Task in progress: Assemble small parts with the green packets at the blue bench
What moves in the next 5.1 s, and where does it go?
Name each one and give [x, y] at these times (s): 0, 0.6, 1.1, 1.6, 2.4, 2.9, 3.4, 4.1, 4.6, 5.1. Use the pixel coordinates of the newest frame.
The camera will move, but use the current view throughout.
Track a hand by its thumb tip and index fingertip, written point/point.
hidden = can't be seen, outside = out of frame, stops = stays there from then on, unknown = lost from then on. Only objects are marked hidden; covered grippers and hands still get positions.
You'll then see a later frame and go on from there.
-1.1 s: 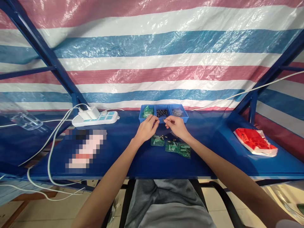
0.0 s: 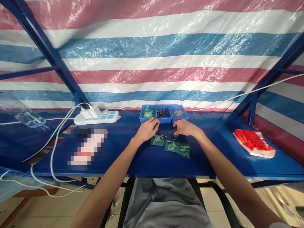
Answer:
small clear plastic parts bag: [174, 134] [168, 129] [165, 127] [166, 126] [165, 126] [162, 124] [162, 123] [161, 123] [162, 122] [177, 113]
right hand: [175, 134]/[173, 129] [172, 124]/[167, 126] [169, 123]/[166, 124] [168, 123]/[165, 121] [166, 124]/[164, 122] [162, 125]/[162, 125] [164, 122]/[164, 122] [163, 124]/[164, 128] [163, 121]/[163, 125] [184, 113]/[182, 107]

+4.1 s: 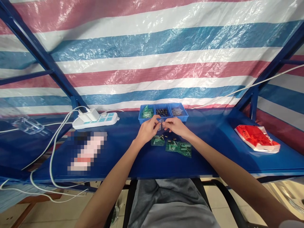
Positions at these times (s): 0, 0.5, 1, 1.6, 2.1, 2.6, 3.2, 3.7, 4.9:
small clear plastic parts bag: [161, 123] [162, 122] [177, 112] hidden hidden hidden hidden hidden hidden
left hand: [160, 124]/[162, 120] [162, 125]/[162, 126] [160, 125]/[162, 122] [158, 125]/[161, 125] [159, 128]/[161, 128] [161, 129]/[161, 130] [161, 127]/[163, 125] [161, 126]/[162, 125] [161, 124]/[160, 128]
right hand: [162, 124]/[165, 129] [163, 121]/[163, 125] [184, 111]/[182, 105] [165, 138]/[166, 138] [167, 130]/[166, 132] [165, 127]/[162, 128] [162, 126]/[161, 128] [163, 125]/[163, 128] [163, 122]/[162, 125]

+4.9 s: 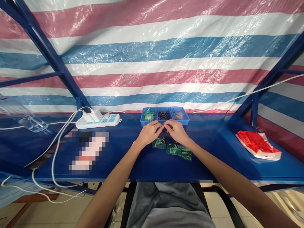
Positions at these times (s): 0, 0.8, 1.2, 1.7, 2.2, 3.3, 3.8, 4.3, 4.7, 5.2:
left hand: [163, 127]/[162, 130] [161, 130]/[163, 129] [160, 127]/[163, 127] [162, 128]/[163, 128] [163, 128]/[163, 129] [159, 131]/[158, 130] [157, 136]/[159, 135] [160, 130]/[164, 129] stops
right hand: [165, 125]/[163, 128] [164, 130]/[164, 134] [164, 130]/[165, 135] [163, 127]/[167, 132] [164, 128]/[164, 127] [166, 124]/[164, 124] [162, 136]/[161, 136] [164, 129]/[163, 133] stops

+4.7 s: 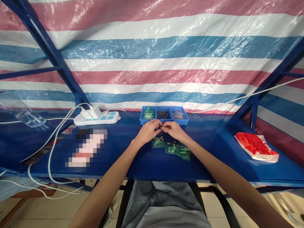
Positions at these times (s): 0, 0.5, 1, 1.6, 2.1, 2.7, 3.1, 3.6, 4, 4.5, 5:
left hand: [160, 129]/[161, 127] [160, 128]/[161, 128] [161, 127]/[161, 129] [160, 128]/[161, 126] [162, 127]/[161, 129] [161, 126]/[160, 131] [161, 130]/[158, 133] [163, 128]/[161, 126] [160, 125]/[162, 127] [161, 128]/[163, 125] [163, 134]/[162, 132]
right hand: [162, 128]/[162, 130] [161, 128]/[163, 131] [164, 127]/[161, 127] [162, 127]/[164, 130] [163, 125]/[163, 127] [162, 127]/[164, 130] [162, 127]/[162, 127] [165, 125]/[165, 130] [163, 127]/[164, 129] [164, 121]/[166, 124] [167, 122]/[166, 123]

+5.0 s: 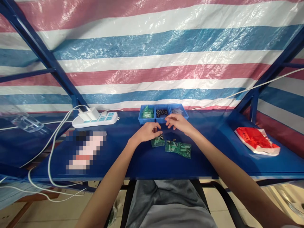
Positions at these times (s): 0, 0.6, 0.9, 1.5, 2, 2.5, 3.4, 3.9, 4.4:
left hand: [162, 132]/[161, 131] [164, 136]/[162, 136] [162, 132]/[161, 134] [161, 130]/[160, 132] [160, 129]/[160, 131] [159, 130]/[160, 132] [162, 126]/[161, 124] [164, 126]/[159, 127] [162, 128]/[161, 123]
right hand: [166, 120]/[165, 122] [166, 138]/[167, 137] [166, 135]/[167, 135] [165, 135]/[168, 137] [176, 147]/[172, 136] [175, 142]/[174, 138] [161, 128]/[162, 131] [162, 126]/[163, 127] [161, 125]/[162, 126]

